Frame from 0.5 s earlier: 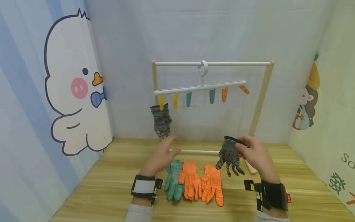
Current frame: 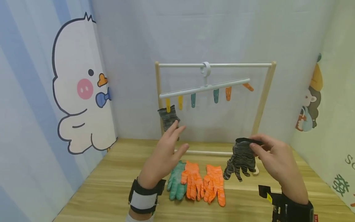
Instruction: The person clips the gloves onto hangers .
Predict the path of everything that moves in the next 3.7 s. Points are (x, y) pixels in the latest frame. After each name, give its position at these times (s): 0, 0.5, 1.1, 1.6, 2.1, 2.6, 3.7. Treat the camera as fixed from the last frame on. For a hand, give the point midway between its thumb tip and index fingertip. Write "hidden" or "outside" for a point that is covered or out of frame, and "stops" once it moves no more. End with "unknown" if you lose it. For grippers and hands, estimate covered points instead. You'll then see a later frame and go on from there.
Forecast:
gray striped knit glove: (242, 158) (245, 160) (249, 159) (251, 163) (253, 165) (257, 163) (262, 164)
left hand: (184, 134) (186, 133) (216, 120) (219, 96) (219, 93) (219, 93) (227, 90)
right hand: (243, 140) (244, 141) (245, 140) (249, 141) (251, 143) (257, 143) (262, 144)

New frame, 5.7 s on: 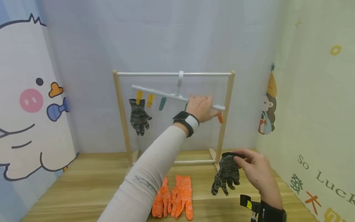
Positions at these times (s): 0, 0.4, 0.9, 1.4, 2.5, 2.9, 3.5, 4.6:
gray striped knit glove: (227, 172) (226, 173) (226, 174) (224, 174) (206, 166) (208, 157) (209, 148) (202, 147)
left hand: (210, 110) (208, 111) (207, 112) (205, 114) (210, 121) (210, 120) (209, 121) (205, 121)
right hand: (227, 152) (226, 152) (224, 152) (223, 153) (203, 147) (203, 141) (204, 132) (201, 130)

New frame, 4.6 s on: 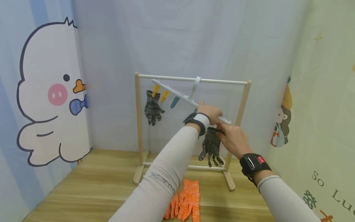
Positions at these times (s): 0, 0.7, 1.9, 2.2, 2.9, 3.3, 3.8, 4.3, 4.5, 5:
gray striped knit glove: (211, 146) (205, 160) (192, 170) (191, 169) (189, 169) (190, 168) stops
right hand: (212, 130) (213, 136) (211, 143) (211, 142) (211, 141) stops

